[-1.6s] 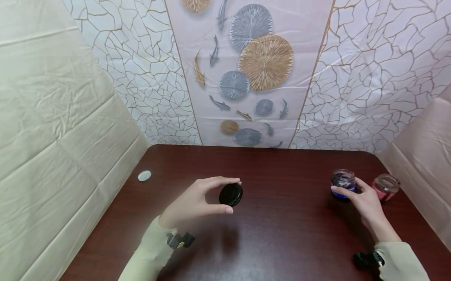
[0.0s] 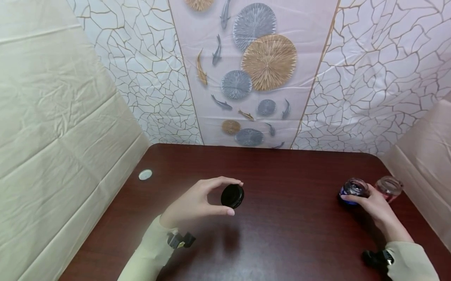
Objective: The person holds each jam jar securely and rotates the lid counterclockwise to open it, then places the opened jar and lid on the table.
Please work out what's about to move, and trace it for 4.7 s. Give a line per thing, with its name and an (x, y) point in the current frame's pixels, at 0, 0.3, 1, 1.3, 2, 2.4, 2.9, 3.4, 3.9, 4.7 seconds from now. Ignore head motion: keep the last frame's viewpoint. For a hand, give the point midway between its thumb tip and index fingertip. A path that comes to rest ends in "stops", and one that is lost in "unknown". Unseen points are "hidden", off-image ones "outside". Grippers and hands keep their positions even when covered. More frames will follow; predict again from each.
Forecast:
black jar lid with white inside: (233, 196) (232, 193) (229, 189) (225, 187) (207, 172) (198, 168) (185, 161) (169, 156) (164, 160) (168, 170)
left hand: (243, 198) (243, 193) (240, 189) (236, 185) (214, 172) (204, 169) (190, 161) (173, 156) (168, 160) (172, 169)

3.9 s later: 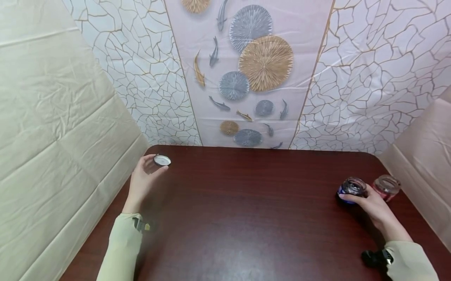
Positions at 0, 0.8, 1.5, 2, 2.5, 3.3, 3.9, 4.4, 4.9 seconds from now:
black jar lid with white inside: (162, 161) (167, 171) (170, 177) (170, 181) stops
left hand: (167, 161) (171, 170) (174, 176) (175, 178) (173, 180) stops

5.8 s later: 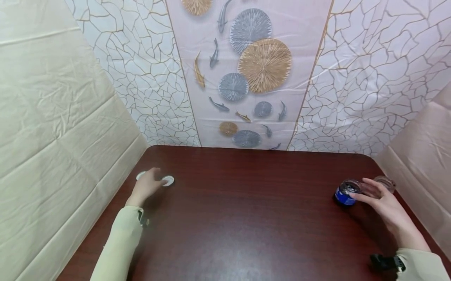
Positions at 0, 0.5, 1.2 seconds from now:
left hand: (169, 174) (165, 166) (176, 154)
right hand: (359, 183) (365, 177) (357, 158)

